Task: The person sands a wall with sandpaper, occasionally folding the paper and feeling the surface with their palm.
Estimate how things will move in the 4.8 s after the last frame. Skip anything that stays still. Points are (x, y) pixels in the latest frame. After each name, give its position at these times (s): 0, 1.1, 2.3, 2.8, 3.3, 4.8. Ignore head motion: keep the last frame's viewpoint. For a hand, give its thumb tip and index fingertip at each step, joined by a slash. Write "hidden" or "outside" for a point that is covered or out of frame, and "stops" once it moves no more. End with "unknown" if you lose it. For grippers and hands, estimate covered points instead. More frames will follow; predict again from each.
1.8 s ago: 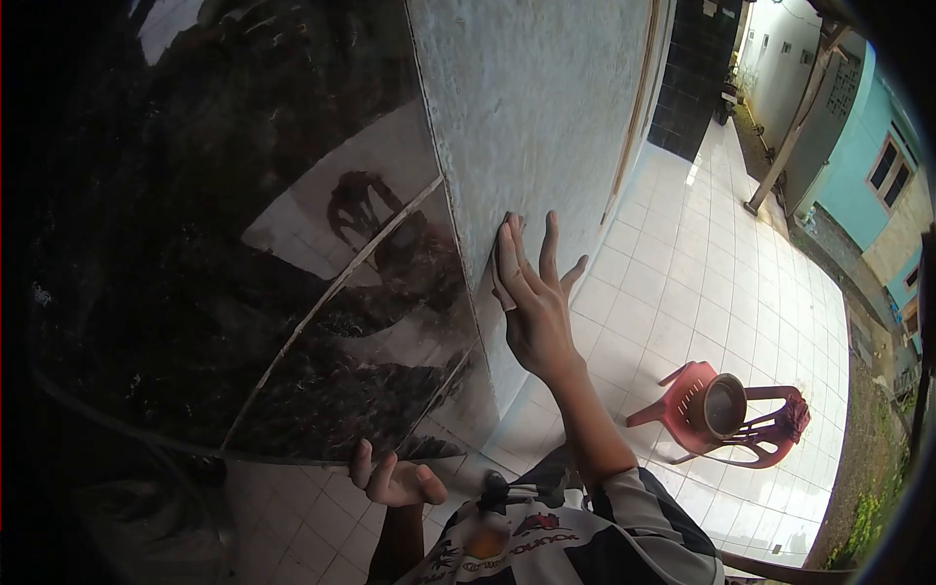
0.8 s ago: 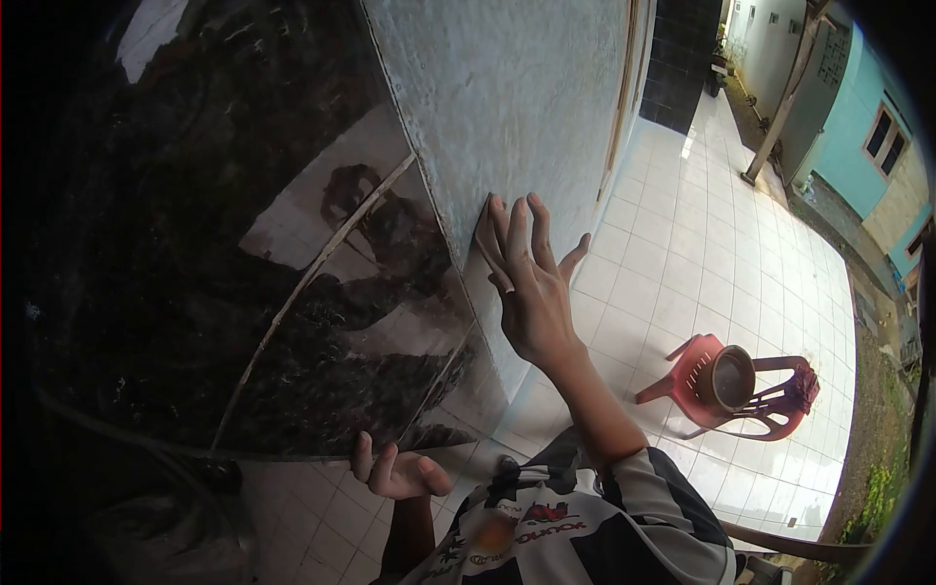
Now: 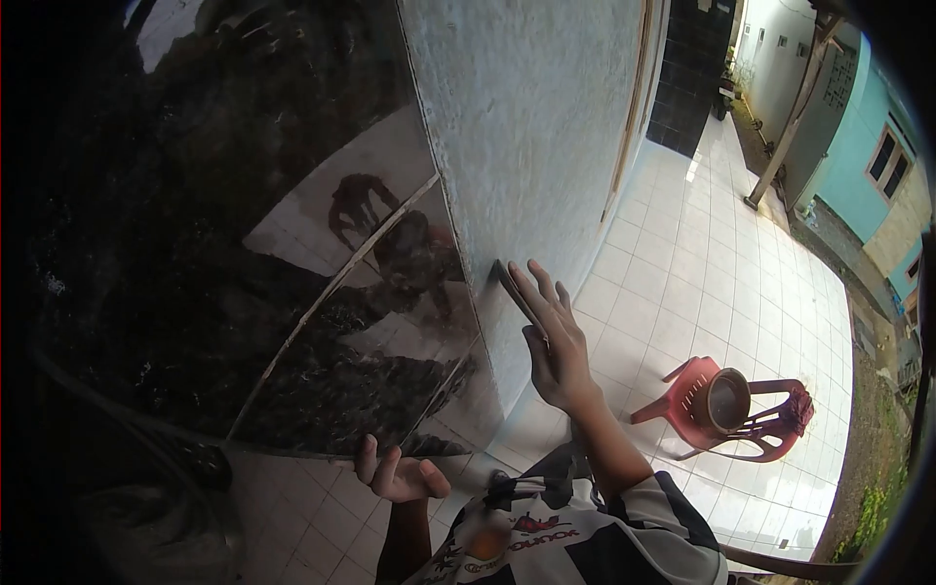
folded brown sandpaper: (512, 290) (564, 329) (511, 287) (515, 279) (516, 273) (510, 299)
left hand: (420, 465)/(390, 449) (570, 362)/(562, 355) (434, 407)/(393, 413) (431, 407)/(378, 414) (427, 406)/(384, 411) (425, 400)/(384, 408)
right hand: (528, 325)/(527, 269) (565, 340)/(559, 337) (493, 282)/(501, 282) (493, 275)/(503, 277) (498, 268)/(503, 269) (489, 295)/(494, 295)

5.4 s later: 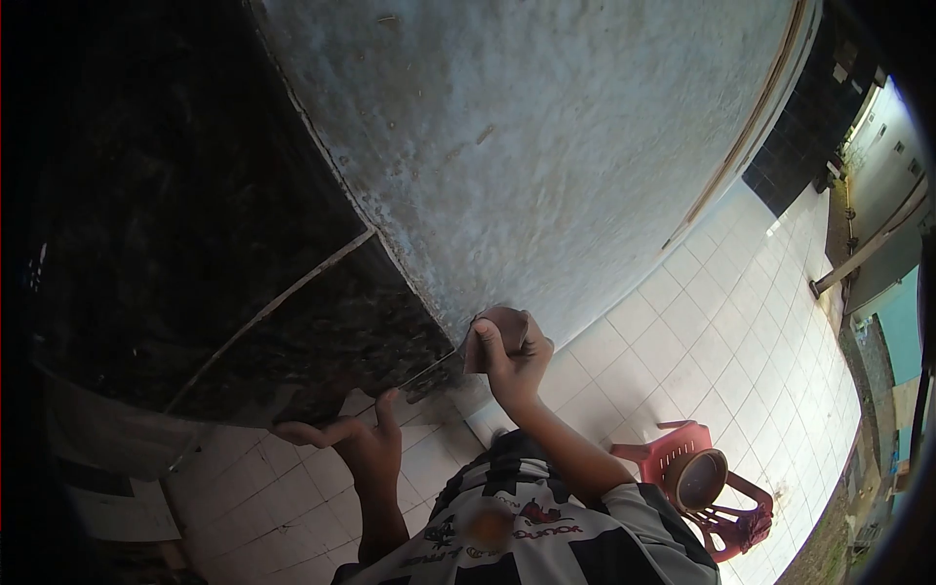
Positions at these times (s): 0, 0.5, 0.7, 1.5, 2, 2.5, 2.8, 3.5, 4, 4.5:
folded brown sandpaper: (500, 332) (506, 325) (509, 317) (510, 318) (505, 326) (582, 279) (542, 380) (554, 407) (537, 287) (565, 249)
left hand: (383, 390)/(317, 383) (386, 393)/(326, 384) (392, 390)/(296, 429) (393, 390)/(290, 410) (387, 387)/(286, 431) (383, 390)/(286, 428) (453, 449)/(391, 444) (552, 422)/(559, 389) (551, 320)/(538, 289) (592, 257)/(560, 244)
right hand: (489, 312)/(493, 313) (483, 313)/(492, 315) (492, 303)/(498, 303) (489, 305)/(498, 304) (489, 310)/(495, 309) (592, 254)/(585, 260) (550, 373)/(550, 369) (563, 415)/(568, 409) (678, 268)/(666, 281) (709, 228)/(696, 230)

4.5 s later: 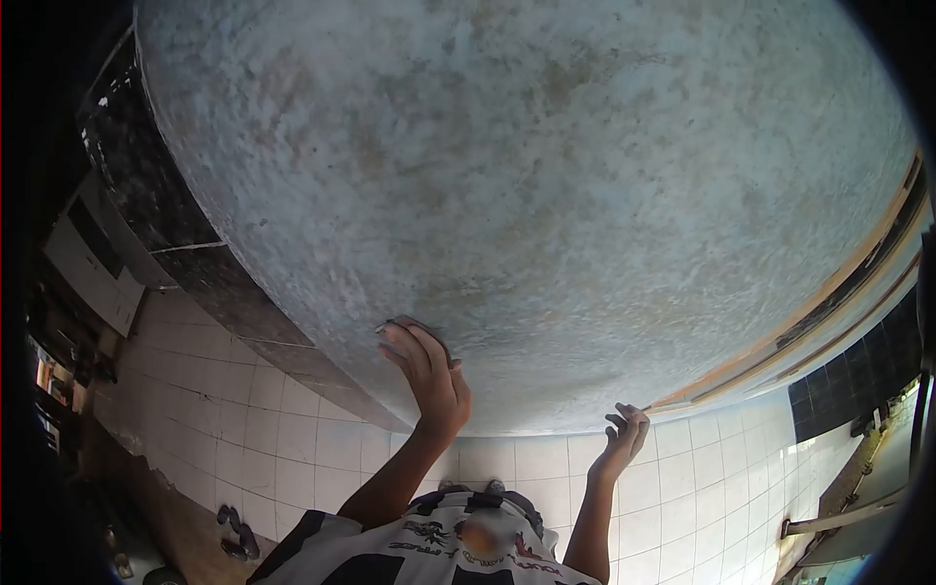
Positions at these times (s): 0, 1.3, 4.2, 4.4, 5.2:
folded brown sandpaper: (420, 333) (487, 358) hidden (577, 405) (519, 456)
left hand: (450, 356)/(409, 325) (518, 366)/(461, 363) unknown
right hand: (637, 414)/(626, 408) (742, 310)/(766, 280) unknown

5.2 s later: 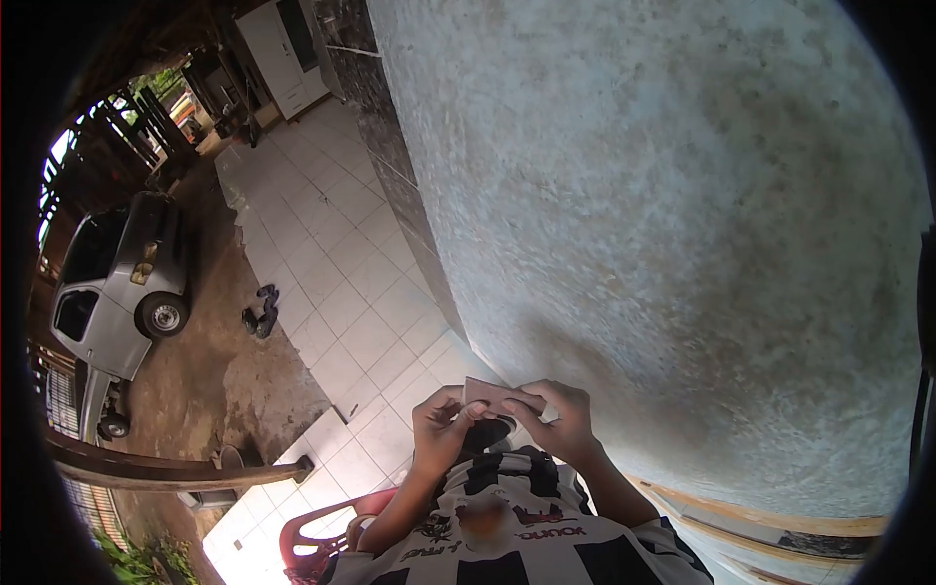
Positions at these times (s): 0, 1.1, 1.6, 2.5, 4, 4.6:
folded brown sandpaper: (494, 398) (402, 337) (477, 388) (615, 419) (607, 421) (592, 413)
left hand: (479, 403)/(479, 396) (388, 333)/(398, 320) (449, 338)/(456, 329) (549, 250)/(546, 160) (598, 286)/(611, 189) (609, 293)/(636, 219)
right hand: (509, 406)/(518, 396) (402, 345)/(414, 344) (473, 402)/(489, 384) (593, 413)/(622, 438) (593, 407)/(606, 423) (576, 403)/(590, 421)

